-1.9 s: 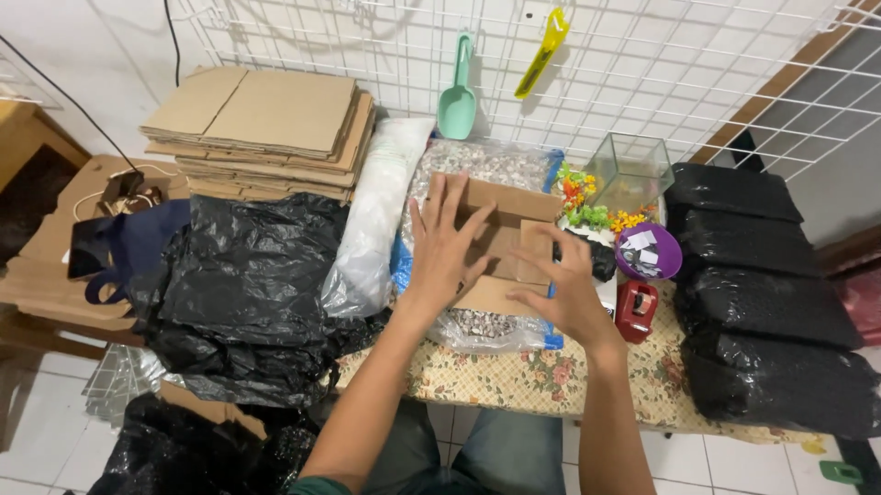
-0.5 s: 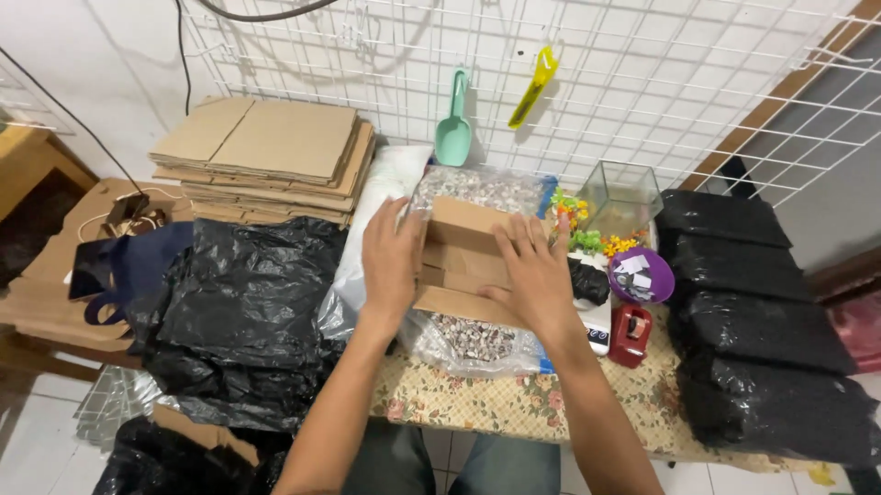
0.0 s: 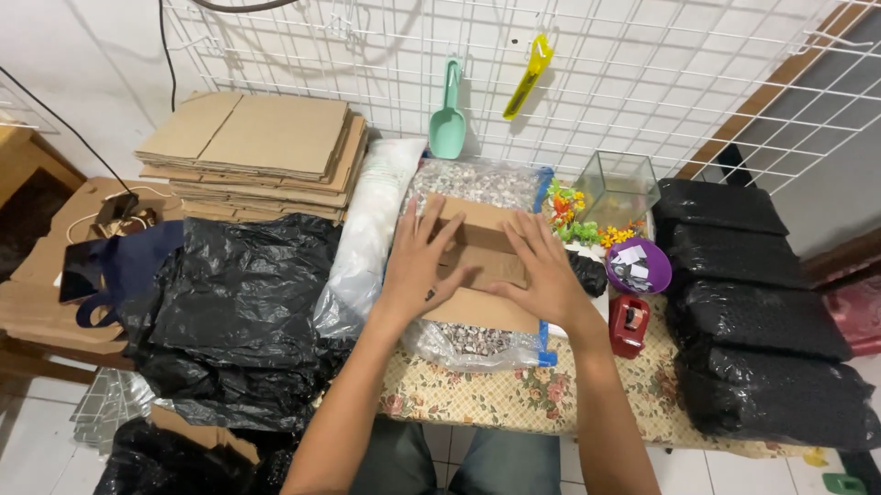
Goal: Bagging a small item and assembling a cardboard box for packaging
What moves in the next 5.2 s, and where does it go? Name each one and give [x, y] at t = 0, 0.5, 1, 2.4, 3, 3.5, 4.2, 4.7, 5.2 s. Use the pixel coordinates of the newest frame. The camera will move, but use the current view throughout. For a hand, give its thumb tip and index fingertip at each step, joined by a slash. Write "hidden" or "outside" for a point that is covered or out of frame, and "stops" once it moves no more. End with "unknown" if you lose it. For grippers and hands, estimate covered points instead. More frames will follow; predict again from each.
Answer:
small black plastic-wrapped bundle: [588, 274] [588, 274] [588, 274] [652, 296] [482, 261] [474, 280] [491, 279] [483, 277] [483, 277]
left hand: [472, 269]/[463, 214] [439, 249]/[456, 219] [622, 353]/[639, 329] [624, 310]/[661, 284] [467, 276]/[482, 244] [452, 289]/[463, 264] [485, 268]/[491, 255] [648, 375]/[659, 370] [645, 361]/[649, 357]
right hand: [483, 291]/[502, 224] [501, 268]/[504, 228] [604, 277]/[616, 264] [651, 318]/[671, 288] [502, 283]/[481, 241] [471, 290]/[470, 272] [508, 269]/[506, 252] [625, 271]/[625, 264] [617, 279]/[616, 274]

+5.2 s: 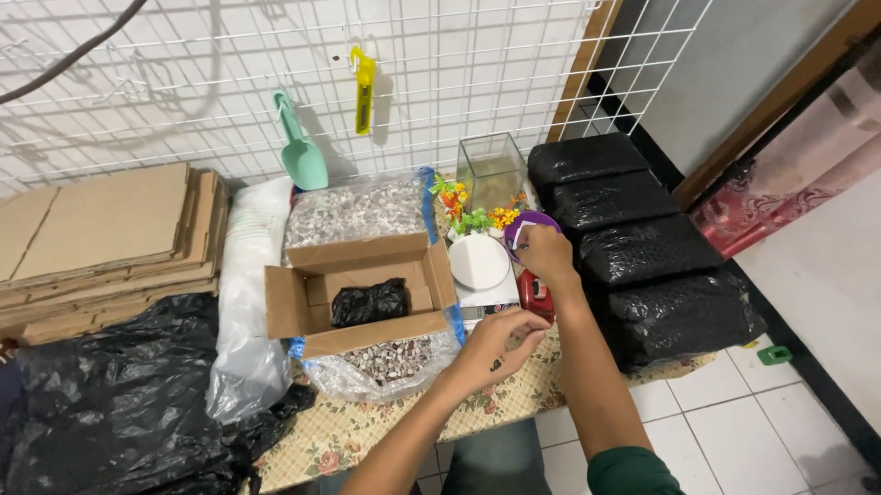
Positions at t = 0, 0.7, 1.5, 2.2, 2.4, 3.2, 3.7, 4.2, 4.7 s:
small dark sticker: hidden hidden hidden [531, 241] [541, 233] [378, 288] [369, 296] stops
left hand: [545, 333]/[550, 327] [542, 329]/[551, 322] [544, 333]/[551, 327] [536, 340]/[547, 332] [520, 333]/[533, 320] [369, 288]/[375, 284] [354, 289]/[355, 277] [362, 305]/[361, 289] [363, 309]/[368, 296]
right hand: [522, 252]/[520, 247] [523, 252]/[523, 243] [535, 240]/[532, 236] [531, 244]/[536, 222] [539, 233]/[541, 221] [385, 285]/[384, 263] [381, 294]/[378, 271] [378, 302]/[373, 283] [377, 303]/[374, 295]

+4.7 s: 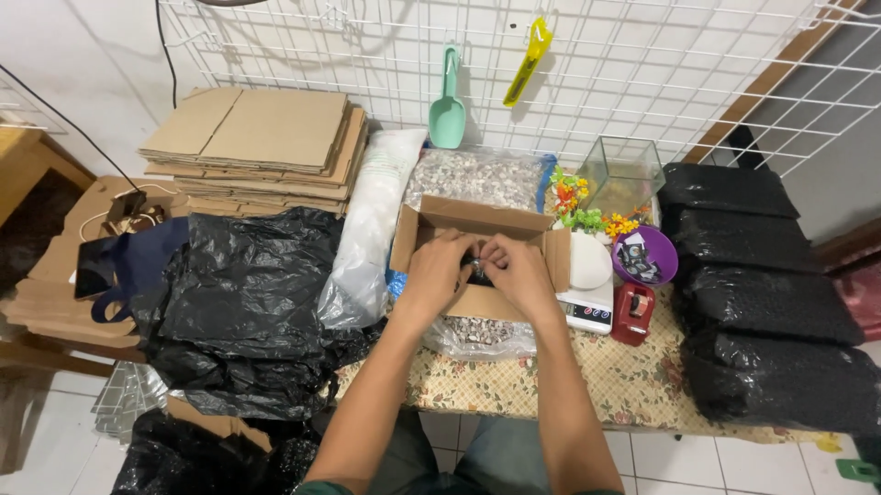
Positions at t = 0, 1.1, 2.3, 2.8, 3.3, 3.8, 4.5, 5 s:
left hand: [467, 269]/[475, 258] [460, 291]/[442, 254] [442, 240]/[446, 226] [549, 308]/[567, 294] [650, 315]/[665, 303] [652, 302]/[652, 299] [653, 304]/[652, 301] [646, 307]/[649, 297]
right hand: [481, 268]/[479, 259] [521, 246]/[533, 220] [517, 245]/[523, 228] [608, 262]/[606, 253] [661, 316]/[661, 318] [648, 317]/[644, 325] [656, 318]/[648, 327] [643, 337]/[638, 347]

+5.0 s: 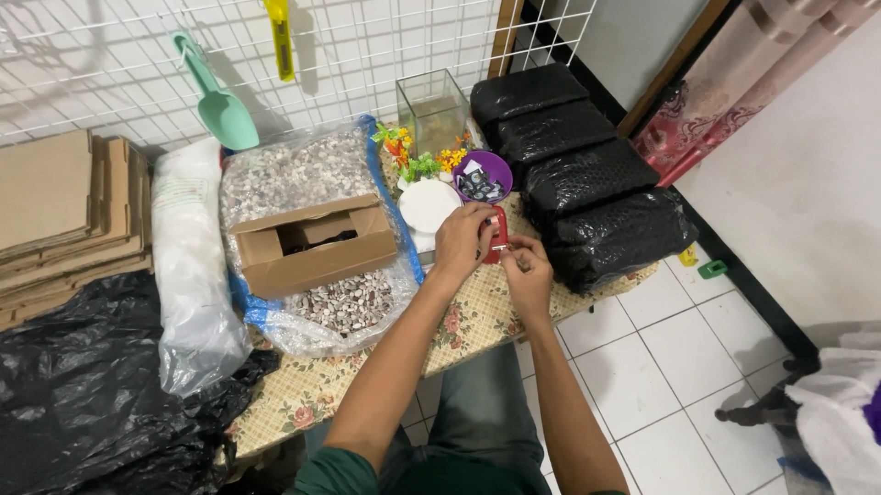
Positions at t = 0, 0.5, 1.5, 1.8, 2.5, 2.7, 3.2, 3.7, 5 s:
strip of clear tape: [500, 247] [499, 248] [503, 250] [439, 263] [315, 290] [313, 286] hidden hidden [315, 232]
left hand: [496, 226]/[496, 216] [495, 228]/[497, 217] [497, 250]/[498, 222] [436, 270]/[429, 234] [314, 292]/[284, 267] [310, 293]/[288, 263] [270, 269]/[251, 241] [287, 259]/[273, 235] [311, 234]/[313, 234]
right hand: [502, 253]/[502, 264] [498, 255]/[500, 264] [506, 255]/[508, 262] [445, 267]/[441, 266] [316, 293]/[317, 272] [316, 285]/[319, 282] [373, 228]/[386, 187] [353, 243]/[362, 193] [324, 234]/[318, 230]

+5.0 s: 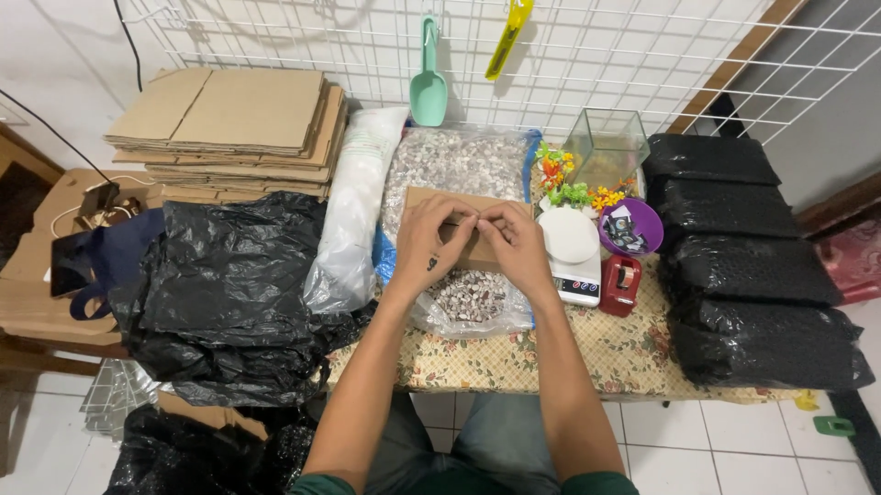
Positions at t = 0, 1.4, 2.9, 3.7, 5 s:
left hand: [479, 219]/[478, 218] [473, 213]/[468, 183] [480, 263]/[461, 223] [461, 223]/[459, 220] [456, 226]/[460, 222]

